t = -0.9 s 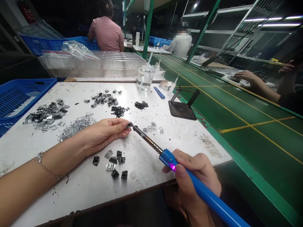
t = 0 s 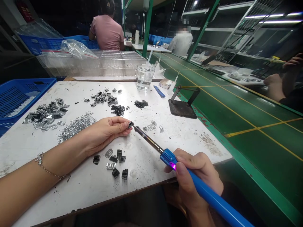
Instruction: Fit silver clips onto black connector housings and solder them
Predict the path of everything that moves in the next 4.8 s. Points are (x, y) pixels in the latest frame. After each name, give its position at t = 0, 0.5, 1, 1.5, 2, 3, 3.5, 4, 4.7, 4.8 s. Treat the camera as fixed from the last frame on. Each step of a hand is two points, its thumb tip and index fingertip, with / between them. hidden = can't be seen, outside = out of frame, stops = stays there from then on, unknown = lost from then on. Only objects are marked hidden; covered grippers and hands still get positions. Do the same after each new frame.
blue soldering iron: (177, 166) (178, 170) (177, 169) (180, 169) (220, 163) (192, 125) stops
black and silver connector housing: (131, 125) (129, 125) (130, 126) (130, 126) (129, 126) (144, 144) (142, 145) stops
left hand: (129, 124)/(130, 125) (128, 125)/(126, 125) (128, 126)/(126, 125) (129, 126)/(126, 125) (128, 125)/(126, 125) (138, 150)/(155, 136) (142, 149)/(145, 144) (115, 107)/(119, 102) (87, 104)/(86, 105) (87, 104)/(86, 105)
right hand: (176, 160)/(180, 167) (178, 169)/(181, 167) (176, 168)/(179, 166) (180, 165)/(181, 167) (218, 154)/(216, 158) (149, 144)/(148, 136) (148, 145)/(147, 140) (147, 146)/(147, 142) (145, 148)/(145, 145) (146, 148)/(146, 145)

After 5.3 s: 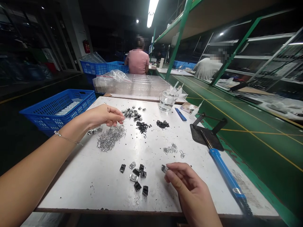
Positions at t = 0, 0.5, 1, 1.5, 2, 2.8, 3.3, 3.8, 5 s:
black and silver connector housing: (164, 168) (165, 169) (164, 169) (173, 166) (170, 171) (166, 170) (165, 171) (164, 170) (167, 170)
silver wire clip: hidden hidden (114, 114) (164, 158) (168, 164) (169, 164) (162, 163) (163, 167) (165, 167)
left hand: (125, 119)/(124, 121) (120, 120)/(120, 120) (121, 116)/(121, 117) (154, 158)/(159, 163) (165, 177)/(171, 167) (168, 160)/(166, 166) (163, 159)/(158, 162) (163, 165)/(161, 158) (165, 166)/(162, 164)
right hand: (167, 171)/(167, 167) (167, 172)/(167, 169) (167, 172)/(167, 169) (176, 167)/(175, 164) (174, 175)/(175, 171) (171, 176)/(172, 171) (167, 178)/(169, 171) (168, 177)/(168, 173) (168, 174)/(169, 172)

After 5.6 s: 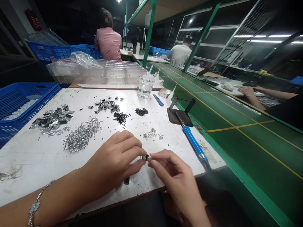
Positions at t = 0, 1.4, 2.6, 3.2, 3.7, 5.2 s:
blue soldering iron: (188, 134) (185, 166) (193, 128) (187, 132) stops
black and silver connector housing: (146, 158) (129, 135) (130, 139) hidden hidden hidden
black and silver connector housing: hidden (111, 158) (111, 158) (111, 158) (113, 157) (145, 151)
left hand: (142, 158)/(146, 157) (129, 136)/(126, 140) (130, 143)/(130, 140) (99, 106)/(96, 101) (111, 163)/(115, 156) (116, 119)/(114, 118)
right hand: (157, 159)/(156, 155) (183, 157)/(185, 167) (195, 134)/(188, 127) (198, 135)/(184, 122) (192, 135)/(184, 117) (144, 154)/(147, 149)

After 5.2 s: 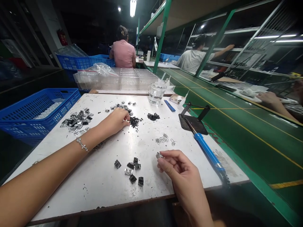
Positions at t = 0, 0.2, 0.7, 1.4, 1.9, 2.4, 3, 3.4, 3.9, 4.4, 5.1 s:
black and silver connector housing: (159, 156) (159, 155) (160, 156) (161, 156) (161, 158) (160, 160) (161, 159) (160, 160) (160, 160) (164, 157) (151, 149)
tiny black plastic insert: hidden hidden (130, 123) (161, 152) (163, 155) hidden hidden hidden hidden hidden hidden
left hand: (130, 123)/(128, 122) (130, 123)/(128, 122) (131, 121)/(128, 124) (162, 151)/(160, 151) (165, 154)/(162, 153) (164, 159)/(160, 156) (163, 155)/(161, 157) (165, 156)/(164, 166) (164, 155)/(162, 161) (160, 153)/(164, 157) (154, 152)/(148, 153)
right hand: (159, 158)/(161, 154) (160, 159)/(161, 155) (160, 160)/(162, 155) (163, 158)/(163, 155) (163, 161)/(166, 160) (163, 163)/(166, 162) (163, 161)/(165, 160) (163, 161)/(163, 159) (163, 162)/(164, 159) (164, 160)/(166, 157) (199, 159)/(200, 138)

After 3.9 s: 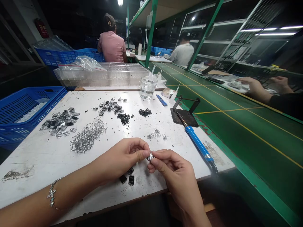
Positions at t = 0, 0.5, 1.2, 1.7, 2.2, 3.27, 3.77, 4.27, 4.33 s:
blue soldering iron: (192, 134) (192, 134) (192, 134) (198, 137) (191, 179) (184, 177) (184, 177) (193, 131) (194, 127)
black and silver connector housing: (150, 157) (154, 153) (142, 146) (136, 135) (133, 131) (134, 133) (135, 134) stops
left hand: (153, 152)/(152, 157) (149, 150)/(153, 153) (144, 150)/(137, 151) (135, 137)/(134, 136) (132, 132)/(135, 130) (132, 135)/(132, 135) (134, 137)/(133, 135) stops
right hand: (152, 159)/(154, 156) (154, 156)/(156, 153) (189, 152)/(189, 131) (203, 144)/(195, 140) (193, 177)/(191, 178) (186, 175)/(186, 178) (186, 171)/(186, 182) unknown

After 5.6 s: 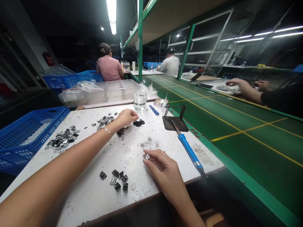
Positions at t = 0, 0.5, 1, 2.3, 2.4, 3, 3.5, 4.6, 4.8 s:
blue soldering iron: (184, 141) (184, 141) (184, 141) (184, 141) (184, 141) (184, 141) hidden (166, 171) (168, 173)
black and silver connector housing: (147, 156) (149, 154) (146, 158) hidden hidden (135, 147) (129, 139) (130, 140) (131, 141)
tiny black plastic piece: hidden (141, 119) (144, 154) hidden hidden hidden hidden hidden hidden
left hand: (139, 118)/(137, 118) (145, 114)/(144, 114) (146, 158)/(144, 154) (139, 158)/(142, 163) (138, 159)/(142, 164) (135, 150)/(133, 151) (128, 138)/(130, 141) (129, 140)/(130, 142) (130, 141)/(131, 140)
right hand: (146, 160)/(143, 152) (148, 157)/(147, 147) (146, 161)/(146, 156) (145, 161)/(146, 151) (147, 162)/(148, 149) (193, 144)/(184, 133) unknown

